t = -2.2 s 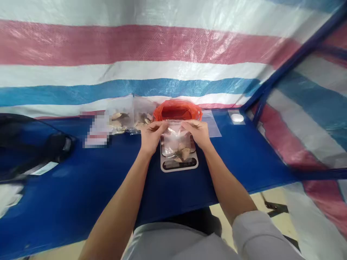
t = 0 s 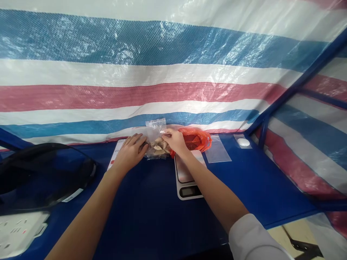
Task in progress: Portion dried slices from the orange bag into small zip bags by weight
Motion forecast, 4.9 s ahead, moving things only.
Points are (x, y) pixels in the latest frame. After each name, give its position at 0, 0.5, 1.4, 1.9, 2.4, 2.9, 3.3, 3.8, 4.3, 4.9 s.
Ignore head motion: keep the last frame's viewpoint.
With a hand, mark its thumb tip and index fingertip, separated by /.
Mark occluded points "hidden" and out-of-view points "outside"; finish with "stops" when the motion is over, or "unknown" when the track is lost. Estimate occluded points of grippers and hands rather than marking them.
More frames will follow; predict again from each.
left hand: (147, 145)/(148, 139) (149, 143)/(151, 138) (163, 158)/(164, 150) (170, 172)/(169, 163) (169, 173)/(168, 161) (169, 172)/(168, 161) (169, 172)/(168, 161) (170, 172)/(168, 161) (172, 165)/(173, 156) (164, 152)/(170, 144)
right hand: (162, 136)/(161, 133) (157, 144)/(155, 137) (190, 156)/(185, 149) (210, 167)/(206, 160) (210, 168)/(205, 160) (210, 168)/(205, 160) (210, 168)/(206, 160) (210, 168)/(205, 160) (211, 162)/(205, 157) (209, 162)/(203, 157)

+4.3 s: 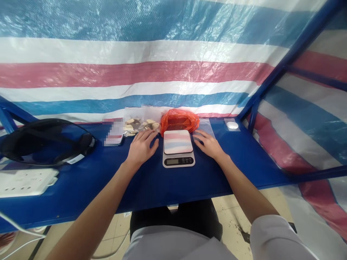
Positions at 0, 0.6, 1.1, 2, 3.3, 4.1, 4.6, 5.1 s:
small clear zip bag: (151, 121) (151, 121) (151, 122) (166, 125) (168, 136) (167, 136) (166, 136) (169, 134)
left hand: (157, 139)/(159, 133) (153, 131)/(158, 124) (152, 126)/(157, 123) (163, 127)/(160, 121) (173, 127)/(172, 130) (172, 123)/(171, 127) (172, 127)/(171, 130) (168, 126)/(167, 129)
right hand: (195, 140)/(192, 137) (194, 141)/(190, 137) (194, 141)/(190, 137) (183, 128)/(179, 122) (173, 127)/(173, 125) (173, 127)/(171, 126) (174, 129)/(173, 130) (178, 124)/(178, 126)

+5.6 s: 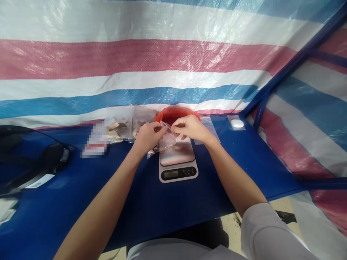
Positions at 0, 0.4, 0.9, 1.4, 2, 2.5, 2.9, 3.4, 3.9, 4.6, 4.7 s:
small clear zip bag: (163, 140) (165, 139) (166, 136) (166, 133) (160, 133) (163, 129) (167, 121) (168, 116) (165, 113) (169, 114) (169, 113)
left hand: (169, 127)/(163, 136) (163, 130)/(159, 132) (170, 132)/(167, 121) (172, 136)/(167, 118) (169, 135)/(164, 118) (169, 136)/(164, 126) (166, 130)/(160, 124) (167, 121)/(162, 111) (163, 114)/(156, 103) (164, 104)/(160, 108) (167, 102)/(163, 106)
right hand: (173, 131)/(172, 134) (174, 130)/(174, 131) (174, 128)/(175, 131) (175, 123)/(177, 127) (162, 132)/(168, 137) (170, 120)/(168, 122) (179, 111)/(176, 112) (180, 105)/(179, 105) (179, 110)/(178, 111) (181, 115)/(179, 117) (181, 116)/(179, 117)

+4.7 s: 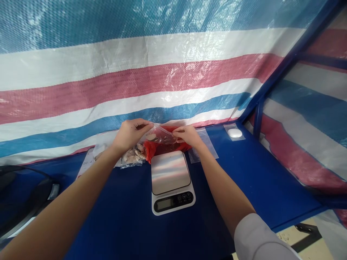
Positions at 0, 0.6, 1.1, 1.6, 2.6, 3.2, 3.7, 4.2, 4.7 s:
small clear zip bag: (159, 134) (159, 134) (160, 132) (159, 135) (156, 134) (155, 135) (151, 133) (156, 144) (161, 160)
left hand: (154, 126)/(153, 128) (150, 126)/(148, 128) (150, 123)/(149, 124) (151, 127)/(149, 128) (145, 122)/(146, 126) (143, 122)/(144, 126) (136, 123)/(138, 125) (138, 141)/(140, 143) (141, 159)/(143, 159)
right hand: (173, 134)/(171, 136) (173, 134)/(172, 137) (174, 132)/(171, 134) (173, 137)/(172, 140) (169, 135)/(168, 136) (169, 137)/(168, 137) (167, 130)/(167, 132) (176, 138)/(176, 138) (178, 153)/(179, 149)

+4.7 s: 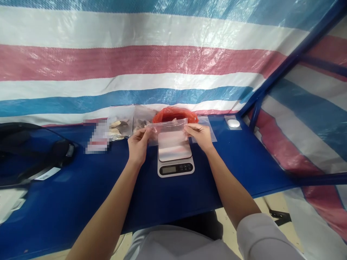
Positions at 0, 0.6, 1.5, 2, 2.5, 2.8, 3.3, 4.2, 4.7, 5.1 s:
small clear zip bag: (168, 133) (168, 136) (183, 130) (195, 130) (207, 129) (208, 128) (204, 129) stops
left hand: (152, 129)/(152, 130) (151, 128)/(149, 134) (183, 125)/(181, 131) (196, 119)/(194, 124) (199, 131)/(202, 129) (208, 140)/(207, 139) (206, 142)/(203, 142) (205, 143)/(203, 140) (200, 141)/(199, 138) (161, 141)/(162, 137)
right hand: (184, 127)/(184, 127) (183, 130)/(183, 129) (189, 125)/(187, 123) (205, 120)/(202, 120) (212, 117)/(212, 118) (209, 117)/(210, 118) (205, 117)/(203, 117) (202, 126)/(197, 124) (205, 131)/(199, 128) (194, 146)/(189, 142)

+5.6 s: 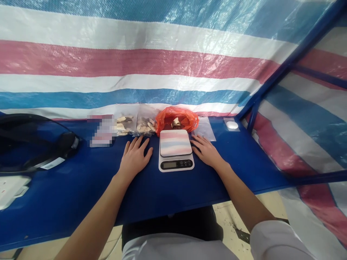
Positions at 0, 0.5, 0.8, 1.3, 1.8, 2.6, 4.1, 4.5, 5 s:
clear zip bag of dried slices: (125, 120) (125, 120) (125, 120) (125, 120) (125, 120) (126, 118) (161, 134) (159, 136) (162, 138)
left hand: (150, 148)/(149, 139) (151, 148)/(149, 139) (150, 148)/(149, 140) (145, 131)/(145, 126) (137, 129)/(136, 121) (129, 126)/(136, 123) (158, 133)/(155, 129) (151, 134)/(146, 126) (171, 125)/(168, 133)
right hand: (193, 147)/(189, 141) (193, 147)/(189, 141) (193, 147)/(189, 141) (195, 140)/(191, 136) (194, 141)/(190, 136) (194, 142)/(190, 136) (179, 127)/(179, 125) (176, 130)/(176, 129) (169, 128)/(168, 127)

